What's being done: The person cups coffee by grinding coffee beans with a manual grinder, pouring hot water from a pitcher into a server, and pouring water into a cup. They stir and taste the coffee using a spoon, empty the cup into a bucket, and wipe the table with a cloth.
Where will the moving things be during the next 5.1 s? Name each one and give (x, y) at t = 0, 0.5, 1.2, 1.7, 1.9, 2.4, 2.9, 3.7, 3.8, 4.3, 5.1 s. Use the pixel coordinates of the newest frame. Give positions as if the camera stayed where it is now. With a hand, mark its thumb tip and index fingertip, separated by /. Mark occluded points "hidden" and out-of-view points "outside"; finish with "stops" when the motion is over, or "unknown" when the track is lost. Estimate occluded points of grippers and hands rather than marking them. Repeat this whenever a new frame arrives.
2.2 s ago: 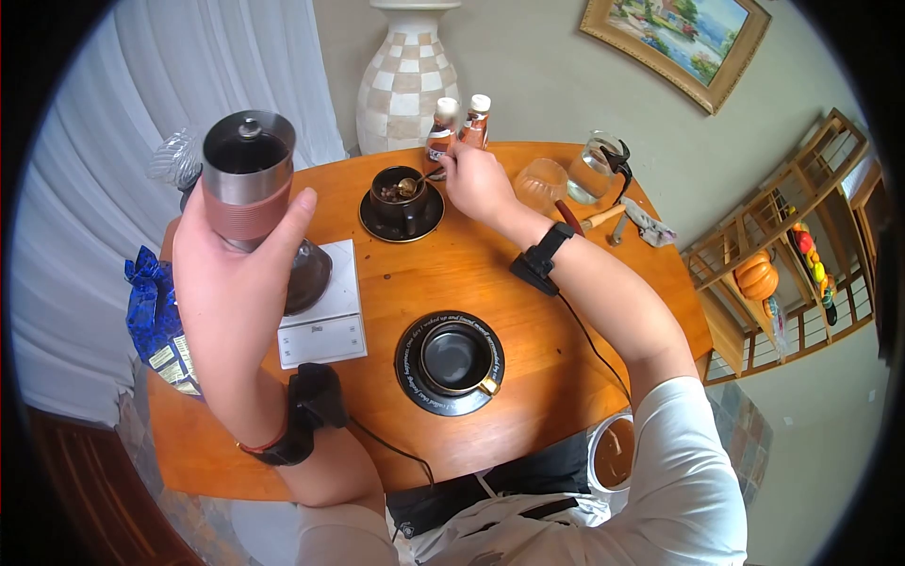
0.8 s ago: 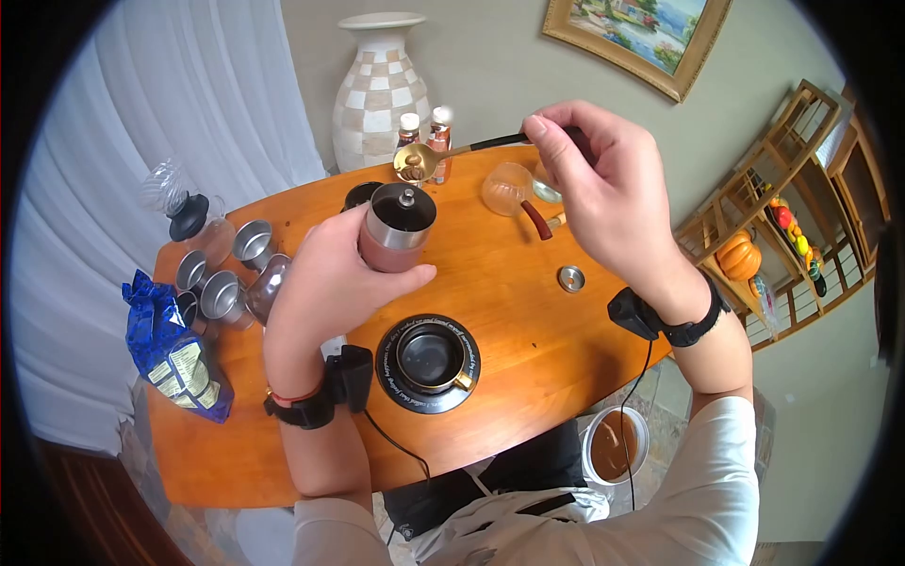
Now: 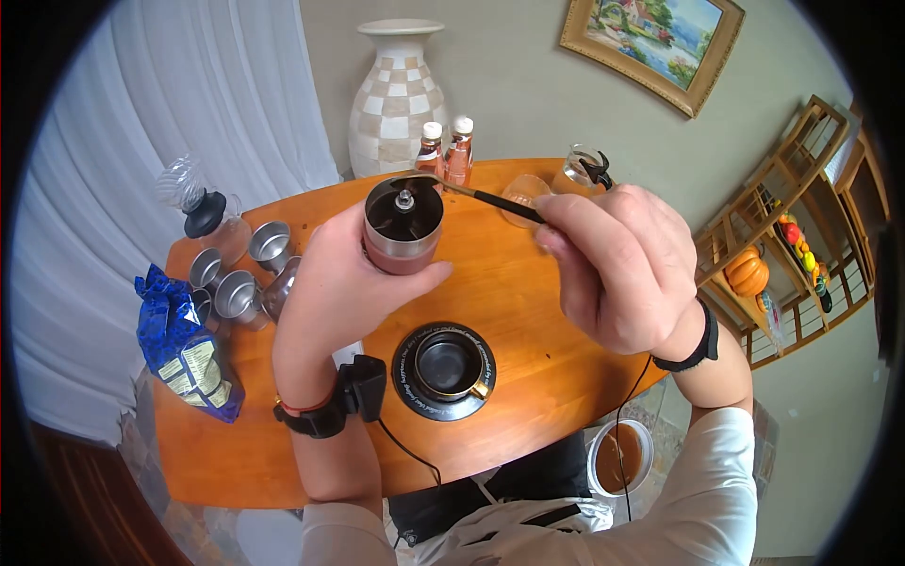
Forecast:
steel manual coffee grinder with brown grip: (402, 238) (394, 236) (293, 205) (284, 208) (284, 206) (291, 203) (290, 203) (310, 211) (323, 220) (438, 435) (518, 487)
gold spoon with black handle: (478, 195) (474, 197) (450, 161) (421, 198) (450, 188) (449, 232) (447, 251) stops
round steel grinder lid: (586, 291) (586, 291) (586, 291) (586, 291) (586, 291) (586, 291) (586, 291) (586, 291) (586, 291) (589, 303) (635, 466)
left hand: (446, 268)/(418, 224) (440, 265)/(412, 222) (359, 202)/(335, 200) (350, 194)/(326, 196) (347, 199)/(323, 198) (355, 198)/(330, 200) (356, 198)/(328, 203) (368, 207)/(341, 206) (383, 223)/(357, 220) (487, 439)/(462, 408) (542, 492)/(529, 477)
right hand: (553, 216)/(559, 197) (553, 217)/(554, 201) (488, 147)/(492, 151) (440, 183)/(447, 197) (464, 179)/(467, 198) (467, 216)/(468, 242) (458, 258)/(473, 266) (617, 311)/(622, 305) (606, 321)/(617, 300) (587, 311)/(581, 290) (619, 476)/(642, 453)

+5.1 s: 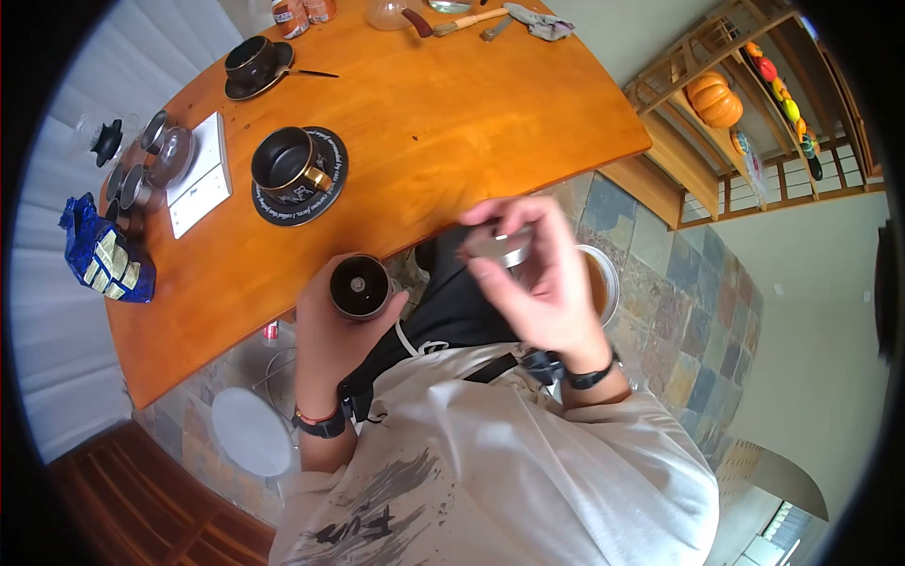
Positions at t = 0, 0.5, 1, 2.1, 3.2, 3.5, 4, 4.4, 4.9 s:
steel manual coffee grinder with brown grip: (361, 289) (359, 294) (375, 298) (387, 341) (256, 320) (243, 309) (246, 312) (269, 310) (310, 328)
round steel grinder lid: (496, 246) (393, 287) (377, 296) (397, 350) (247, 317) (229, 304) (234, 307) (266, 303) (330, 321)
metal crank handle with wooden knob: (498, 27) (498, 27) (498, 27) (498, 27) (498, 27) (497, 49) (495, 103) (481, 227) (374, 322)
left hand: (398, 297)/(373, 274) (399, 304)/(378, 270) (405, 303)/(385, 269) (430, 352)/(403, 306) (299, 321)/(277, 303) (281, 308)/(259, 294) (283, 307)/(264, 296) (297, 311)/(276, 296) (339, 327)/(307, 298)
right hand: (478, 264)/(505, 225) (375, 305)/(373, 262) (363, 312)/(355, 269) (403, 382)/(377, 319) (437, 121)/(447, 113) (478, 36)/(496, 29) (509, 110)/(511, 121) (493, 265)/(490, 279) (414, 335)/(397, 322)

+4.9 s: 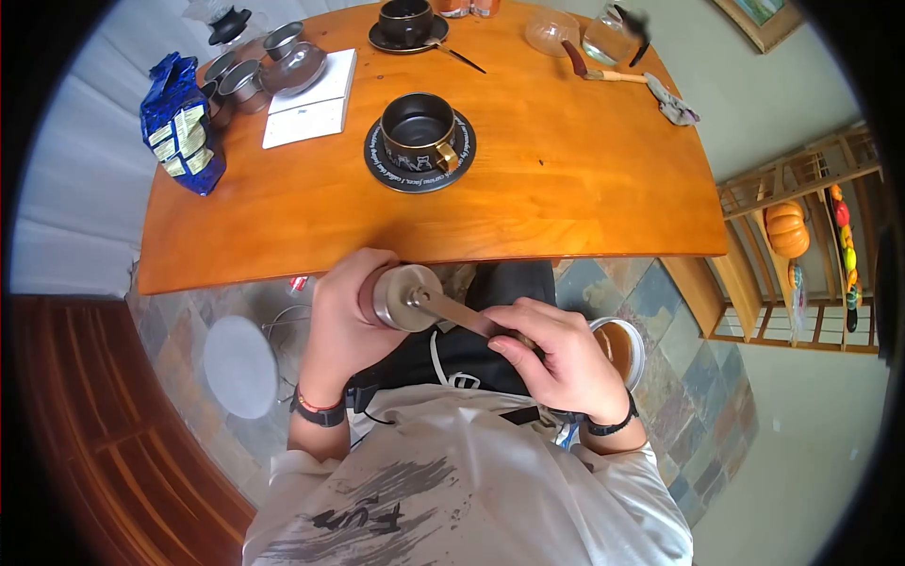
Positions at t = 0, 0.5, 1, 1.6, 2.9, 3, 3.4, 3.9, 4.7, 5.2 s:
steel manual coffee grinder with brown grip: (385, 296) (430, 315) (464, 302) (466, 308) (511, 22) (487, 25) outside outside outside (481, 26)
round steel grinder lid: (410, 297) (458, 315) (498, 301) (505, 305) (579, 50) (543, 50) outside outside outside (547, 50)
metal crank handle with wooden knob: (467, 317) (507, 328) (542, 317) (539, 323) outside outside outside outside outside outside
left hand: (413, 307)/(397, 265) (453, 329)/(441, 286) (479, 318)/(477, 278) (486, 321)/(483, 281) (496, 29)/outside (486, 41)/outside (436, 7)/outside outside outside (493, 49)/outside
right hand: (498, 345)/(489, 326) (535, 351)/(525, 326) (561, 345)/(556, 321) (552, 356)/(549, 333) unknown

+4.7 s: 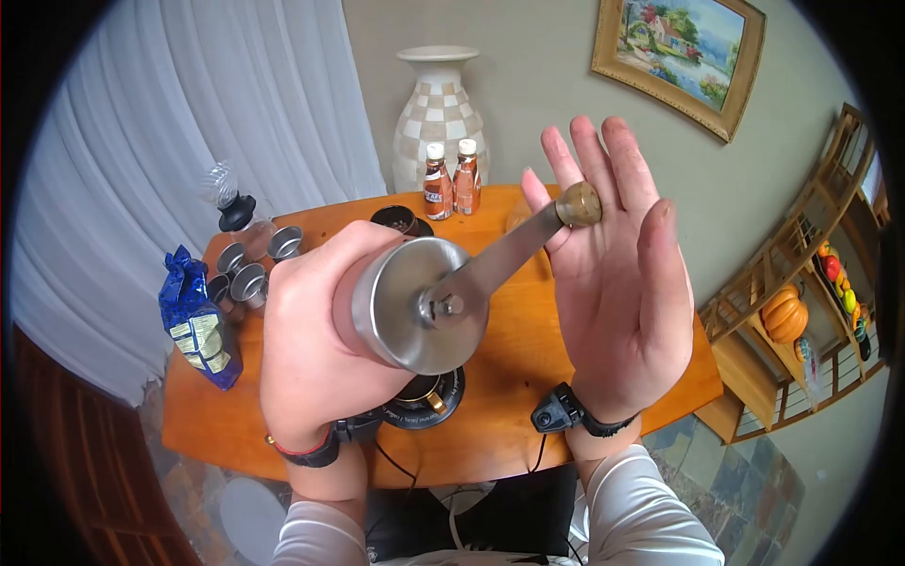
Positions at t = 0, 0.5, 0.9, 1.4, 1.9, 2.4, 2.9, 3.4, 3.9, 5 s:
steel manual coffee grinder with brown grip: (375, 304) (437, 363) (409, 338) (356, 274) (460, 296) (367, 283) (427, 271) (394, 298) (373, 269) (384, 285)
round steel grinder lid: (427, 306) (496, 380) (455, 325) (403, 251) (501, 294) (404, 266) (468, 250) (448, 295) (421, 251) (426, 275)
metal crank handle with wooden knob: (512, 252) (526, 269) (413, 367) (481, 237) (507, 249) (499, 213) (487, 354) (496, 222) (488, 304) (495, 214)
left hand: (430, 327)/(412, 260) (450, 382)/(458, 324) (457, 325)/(443, 291) (402, 288)/(386, 235) (452, 308)/(455, 275) (414, 306)/(406, 248) (458, 298)/(442, 267) (436, 328)/(431, 273) (407, 288)/(396, 252) (424, 309)/(413, 251)
right hand: (679, 202)/(607, 131) (770, 244)/(561, 108) (722, 405)/(487, 152) (763, 327)/(587, 110) (522, 301)/(589, 108) (684, 248)/(595, 105) (615, 350)/(543, 130) (664, 226)/(550, 107) (731, 331)/(456, 200) (660, 213)/(568, 110)

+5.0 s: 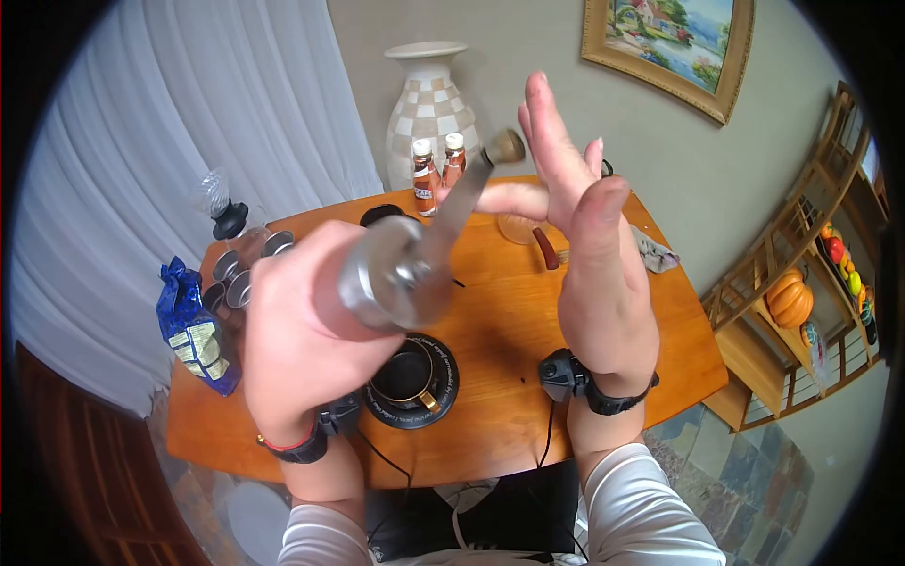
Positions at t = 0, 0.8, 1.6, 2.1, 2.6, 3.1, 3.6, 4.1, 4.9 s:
steel manual coffee grinder with brown grip: (356, 287) (363, 265) (383, 260) (422, 322) (363, 251) (472, 379) (331, 251) (444, 343) (359, 307)
round steel grinder lid: (399, 275) (412, 234) (432, 230) (480, 320) (406, 216) (524, 390) (356, 206) (503, 355) (421, 304)
metal crank handle with wooden knob: (457, 208) (466, 201) (476, 257) (495, 222) (466, 276) (553, 311) (416, 257) (526, 270) (510, 295)
left hand: (399, 310)/(384, 252) (401, 277)/(380, 230) (404, 280)/(385, 247) (433, 333)/(428, 288) (390, 267)/(371, 235) (465, 382)/(470, 351) (379, 265)/(354, 217) (452, 362)/(461, 315) (422, 331)/(407, 260)
right hand: (632, 194)/(537, 93) (683, 192)/(546, 88) (670, 213)/(499, 104) (638, 172)/(564, 79) (489, 384)/(495, 356) (578, 144)/(550, 185) (494, 377)/(474, 378) (641, 170)/(575, 105) (645, 220)/(598, 188)

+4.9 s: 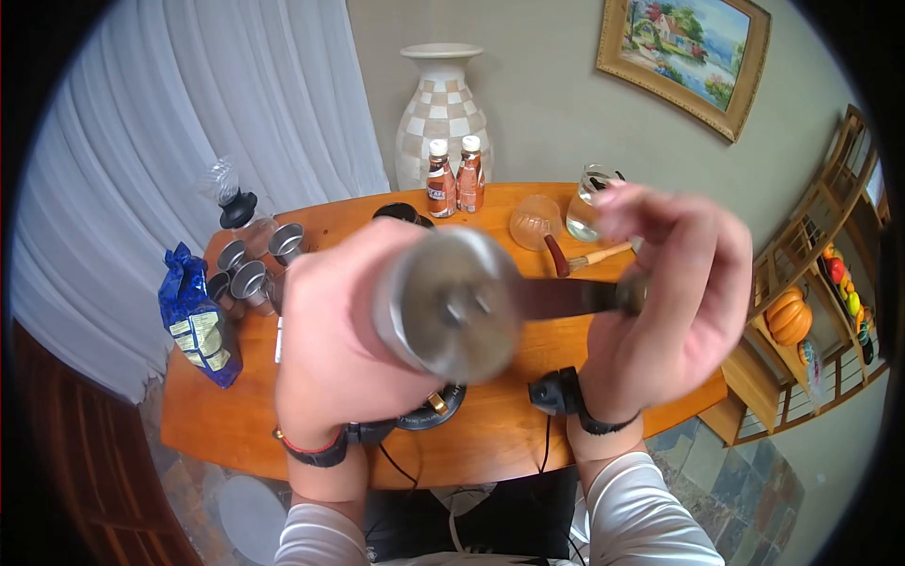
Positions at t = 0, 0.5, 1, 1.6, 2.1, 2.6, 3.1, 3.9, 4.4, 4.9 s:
steel manual coffee grinder with brown grip: (389, 304) (454, 304) (386, 271) (485, 328) (379, 252) (473, 302) (383, 250) (446, 274) (444, 295) (454, 306)
round steel grinder lid: (452, 304) (506, 305) (443, 244) (534, 329) (404, 202) (527, 299) (420, 209) (494, 264) (506, 287) (506, 296)
metal crank handle with wooden knob: (552, 299) (496, 246) (526, 243) (563, 327) (503, 250) (525, 209) (516, 252) (526, 335) (543, 212) (513, 368)
left hand: (451, 331)/(442, 258) (456, 318)/(458, 284) (443, 279)/(425, 228) (471, 336)/(469, 307) (428, 260)/(400, 211) (473, 325)/(475, 281) (425, 260)/(403, 215) (455, 292)/(442, 269) (472, 324)/(467, 266) (445, 337)/(441, 297)
right hand: (681, 235)/(638, 202) (755, 470)/(547, 126) (762, 279)/(584, 148) (693, 370)/(568, 141) (559, 294)/(520, 228) (616, 167)/(548, 126) (757, 303)/(540, 185) (784, 413)/(531, 166) (718, 236)/(614, 109) (773, 458)/(556, 144)

